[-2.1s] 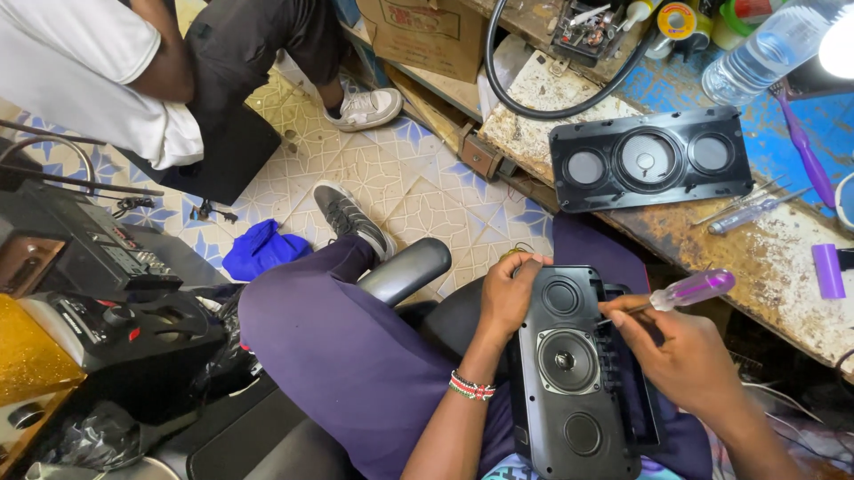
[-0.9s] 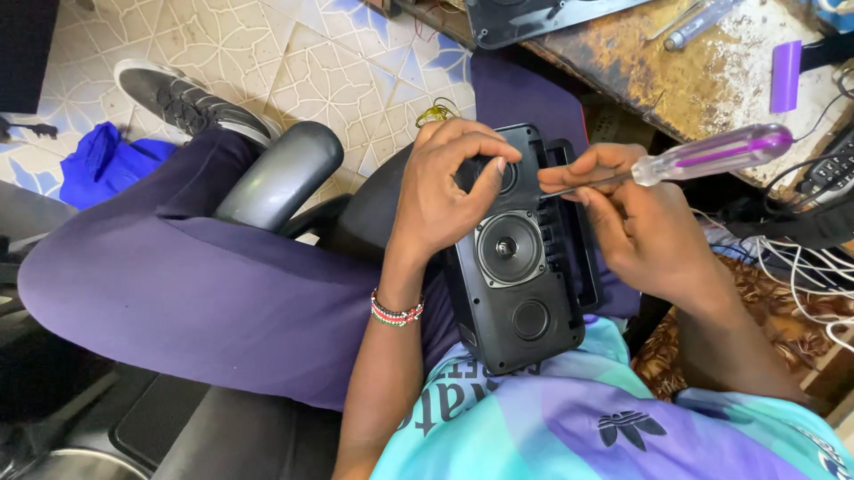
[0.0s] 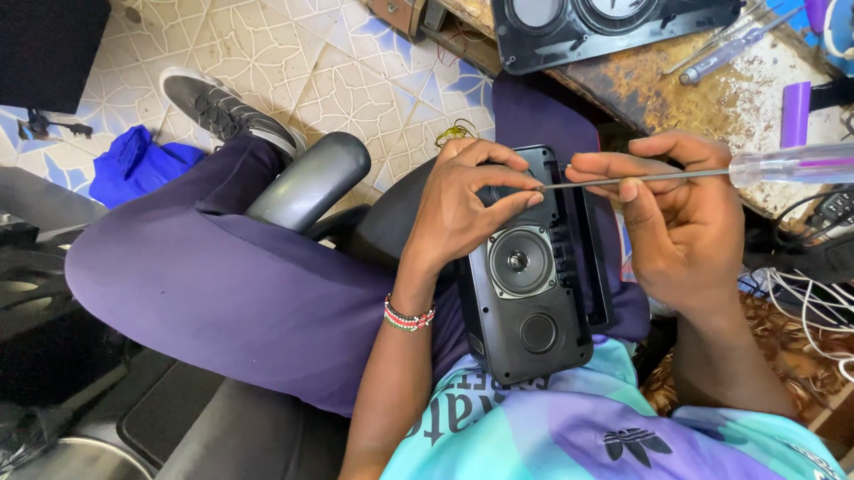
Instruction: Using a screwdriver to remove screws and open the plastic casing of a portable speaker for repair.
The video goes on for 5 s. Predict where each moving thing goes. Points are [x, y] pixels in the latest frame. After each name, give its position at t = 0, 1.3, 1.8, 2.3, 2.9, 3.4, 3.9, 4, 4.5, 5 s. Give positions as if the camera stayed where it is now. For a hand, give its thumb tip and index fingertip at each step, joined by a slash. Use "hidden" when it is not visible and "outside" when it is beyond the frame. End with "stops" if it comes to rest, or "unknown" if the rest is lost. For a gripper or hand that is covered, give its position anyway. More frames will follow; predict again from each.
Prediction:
screwdriver with clear purple handle: [737, 171] [594, 84] [642, 145] [711, 230] [575, 330] [561, 357] [606, 363] [616, 367] stops
left hand: [541, 197]/[539, 189] [534, 184]/[538, 165] [527, 172]/[534, 159] [479, 151]/[483, 146] [491, 154]/[498, 170] [483, 137]/[475, 174] [477, 136]/[471, 173] [477, 135]/[467, 175] [474, 133]/[470, 172] [470, 135]/[468, 144]
right hand: [630, 180]/[643, 154] [571, 133]/[576, 141] outside/[711, 17] [798, 190]/[791, 213] [647, 362]/[705, 353] [683, 405]/[659, 397] [706, 400]/[640, 343] [701, 382]/[633, 350] [707, 382]/[627, 345] [705, 386]/[622, 349]

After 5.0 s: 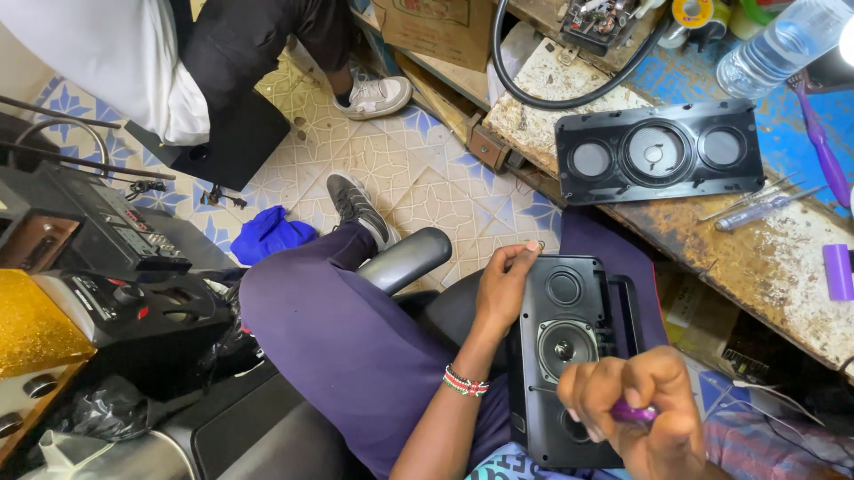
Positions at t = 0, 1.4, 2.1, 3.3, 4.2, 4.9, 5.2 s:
black portable speaker: [567, 353] [544, 305] [540, 295] [536, 283] [537, 284] [538, 283] [542, 289]
screwdriver with clear purple handle: [627, 412] [591, 319] [578, 319] [649, 299] [550, 268] [529, 270] [595, 224]
left hand: [534, 245]/[532, 253] [527, 300]/[483, 257] [515, 299]/[484, 259] [517, 309]/[531, 304] [521, 307]/[524, 305] [520, 308]/[523, 304] [521, 315]/[522, 304]
right hand: [684, 424]/[634, 408] [631, 285]/[574, 316] [539, 333]/[518, 322] [583, 307]/[587, 301] [545, 311]/[545, 302] [536, 310]/[533, 298] [587, 268]/[591, 264]

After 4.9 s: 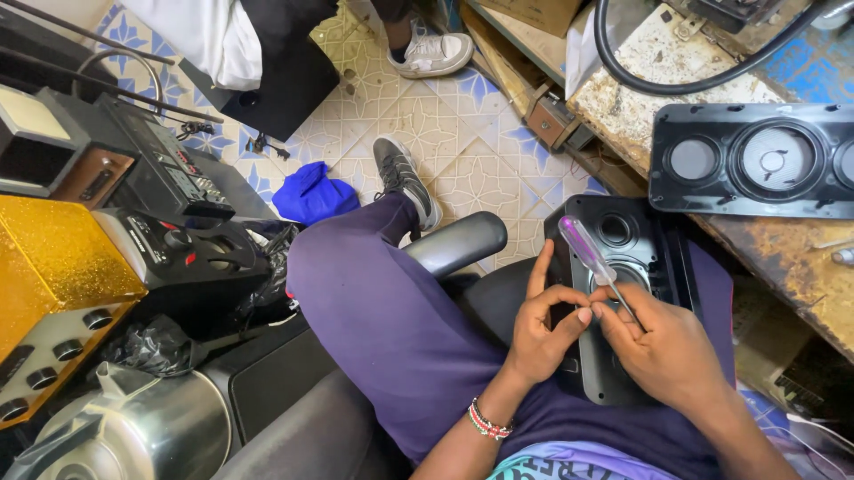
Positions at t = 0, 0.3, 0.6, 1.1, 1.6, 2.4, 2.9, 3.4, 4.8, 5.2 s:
screwdriver with clear purple handle: [600, 269] [694, 229] outside outside [797, 335] outside [805, 330] [725, 321] [812, 328] [794, 317]
left hand: [588, 312]/[591, 307] [586, 318]/[589, 306] [593, 312]/[549, 247] [595, 312]/[551, 253] [591, 307]/[573, 271] [590, 306]/[550, 263] [597, 305]/[578, 260] [595, 306]/[572, 257] [592, 300]/[579, 257] [590, 301]/[570, 258]
right hand: [602, 315]/[600, 300] [674, 277]/[680, 274] [798, 206]/[801, 212] outside [846, 341]/[850, 352] outside unknown

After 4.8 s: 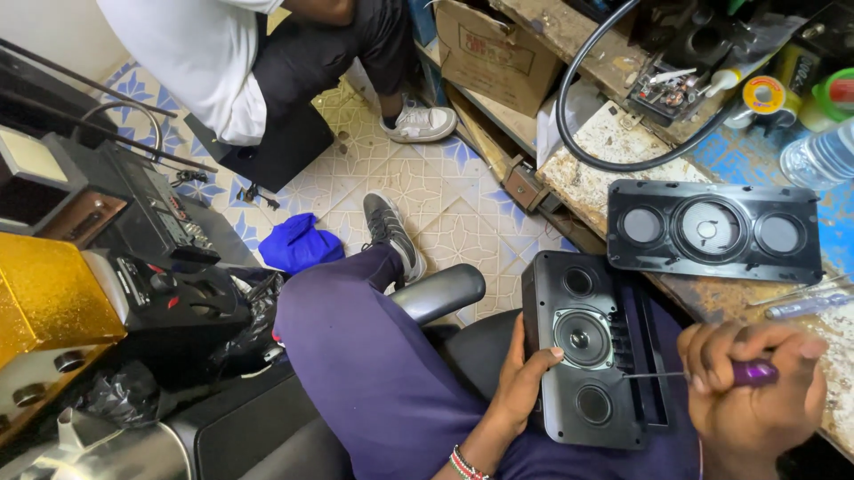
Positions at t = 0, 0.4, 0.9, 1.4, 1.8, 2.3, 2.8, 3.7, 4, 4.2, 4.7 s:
screwdriver with clear purple handle: [734, 373] [719, 363] [686, 346] [705, 348] [719, 365] [742, 379] [773, 381] [580, 341] [570, 338] [560, 344] [703, 251]
left hand: [557, 350]/[545, 310] [555, 351]/[538, 310] [556, 353]/[549, 316] [561, 357]/[520, 312] [575, 362]/[556, 314] [577, 370]/[580, 360] [586, 376]/[580, 357] [576, 370]/[575, 363] [574, 375]/[572, 362] [573, 375]/[567, 361] [568, 360]/[558, 325]
right hand: [821, 344]/[743, 356] [801, 338]/[732, 340] [648, 353]/[652, 348] [657, 374]/[646, 352] [662, 377]/[648, 360] [678, 377]/[668, 367] [687, 371]/[695, 367] [577, 375]/[594, 362] [578, 365]/[584, 360] [573, 363]/[579, 362] [685, 266]/[680, 276]

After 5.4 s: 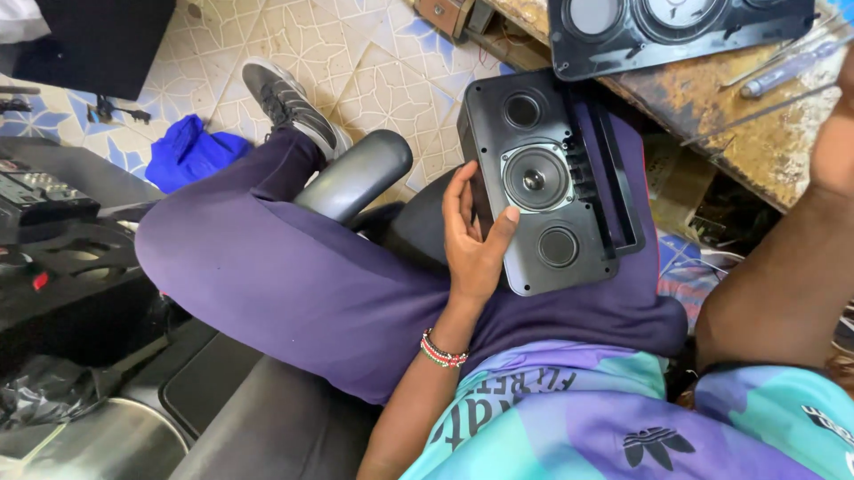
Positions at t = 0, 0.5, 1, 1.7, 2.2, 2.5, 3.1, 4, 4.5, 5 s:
screwdriver with clear purple handle: [794, 100] [624, 283] [628, 317] [617, 316] [608, 315] [661, 319] [637, 309] [591, 253] [587, 261] [642, 248]
left hand: [511, 210]/[470, 169] [516, 207]/[474, 170] [508, 201]/[475, 168] [517, 210]/[475, 174] [509, 210]/[475, 175] [512, 209]/[476, 173] [512, 206]/[477, 172] [511, 207]/[474, 174] [527, 220]/[473, 168] [526, 219]/[508, 179]
right hand: outside [726, 329]/[784, 316] [712, 311]/[610, 340] [655, 311]/[598, 316] [635, 331]/[609, 306] [700, 261]/[614, 313] [715, 293]/[588, 291] [551, 293]/[534, 273] [546, 293]/[534, 281] [572, 285]/[556, 276]

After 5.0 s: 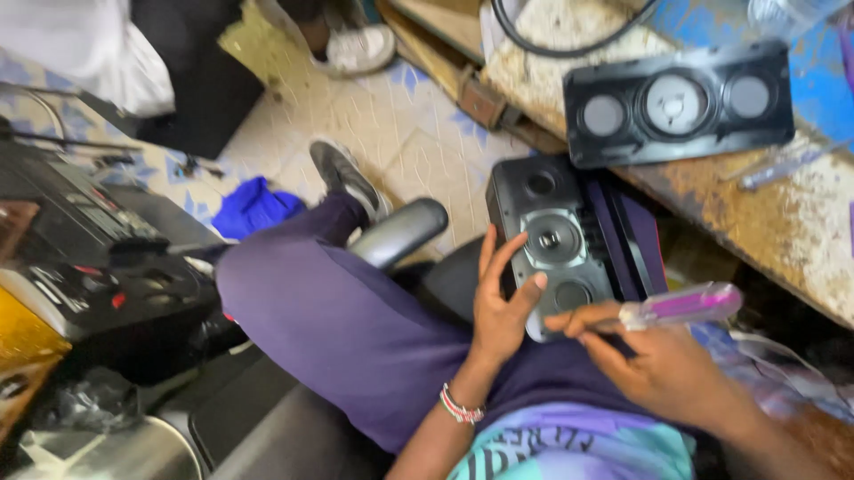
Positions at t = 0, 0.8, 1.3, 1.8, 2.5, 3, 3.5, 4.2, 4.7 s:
screwdriver with clear purple handle: [646, 313] [685, 258] [738, 318] [747, 341] [697, 313] [680, 346] [706, 341] [702, 344] [656, 336]
left hand: [542, 280]/[527, 246] [528, 283]/[537, 287] [528, 278]/[539, 282] [531, 278]/[537, 279] [539, 283]/[540, 284] [540, 283]/[538, 289] stops
right hand: [583, 343]/[568, 333] [590, 270]/[598, 272] [647, 323]/[650, 325] [649, 334]/[645, 328] [627, 348]/[613, 316] [740, 335]/[694, 322] [761, 340]/[736, 322] [754, 322]/[738, 310] [716, 334]/[687, 327]

